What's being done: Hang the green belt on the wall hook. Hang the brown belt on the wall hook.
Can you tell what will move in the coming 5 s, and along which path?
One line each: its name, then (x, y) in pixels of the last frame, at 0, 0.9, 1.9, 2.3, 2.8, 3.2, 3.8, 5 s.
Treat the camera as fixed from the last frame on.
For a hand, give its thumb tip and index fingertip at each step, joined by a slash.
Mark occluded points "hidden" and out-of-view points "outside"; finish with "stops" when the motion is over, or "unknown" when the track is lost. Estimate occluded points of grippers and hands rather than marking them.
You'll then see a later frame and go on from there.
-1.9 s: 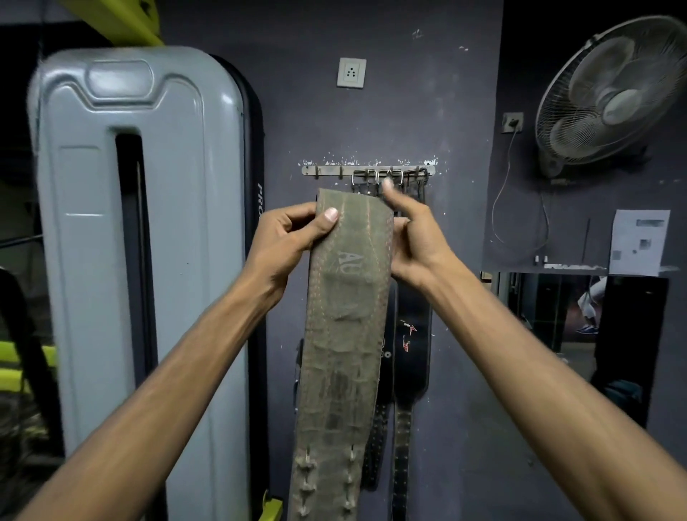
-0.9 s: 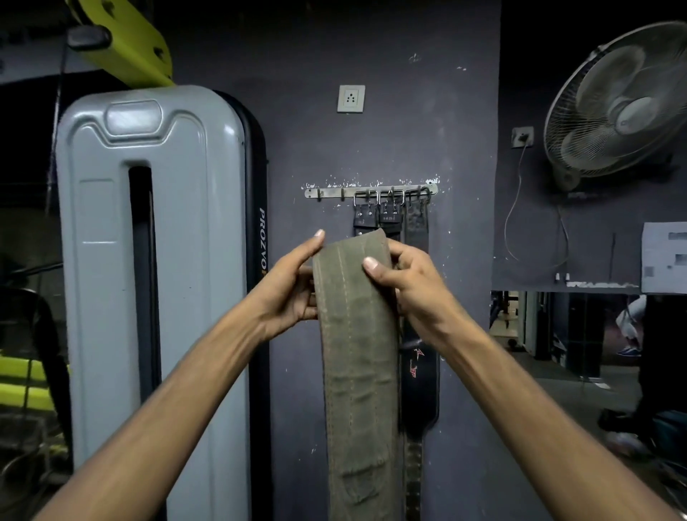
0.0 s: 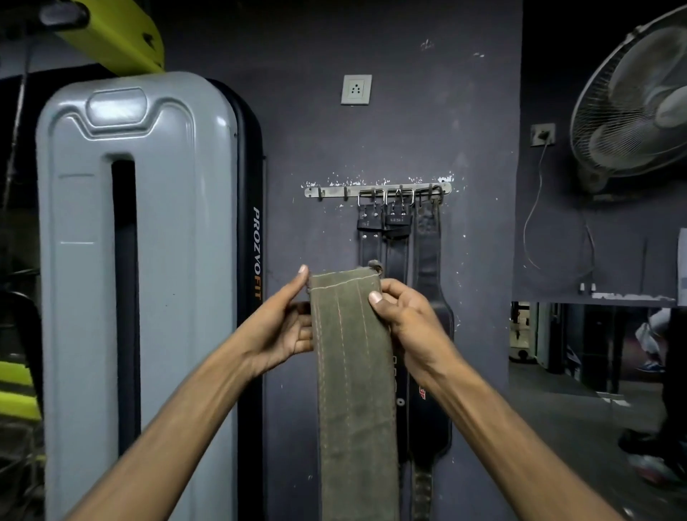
green weightlifting belt: (356, 392) (308, 323) (337, 267) (292, 515) stops
left hand: (314, 269)/(343, 302) (316, 257)/(302, 243) (342, 208)/(331, 207) (331, 254)/(321, 237) (307, 386)/(304, 367) outside outside outside
right hand: (369, 294)/(359, 292) (334, 256)/(337, 252) (354, 208)/(364, 197) (342, 240)/(350, 223) (325, 366)/(326, 360) outside outside outside

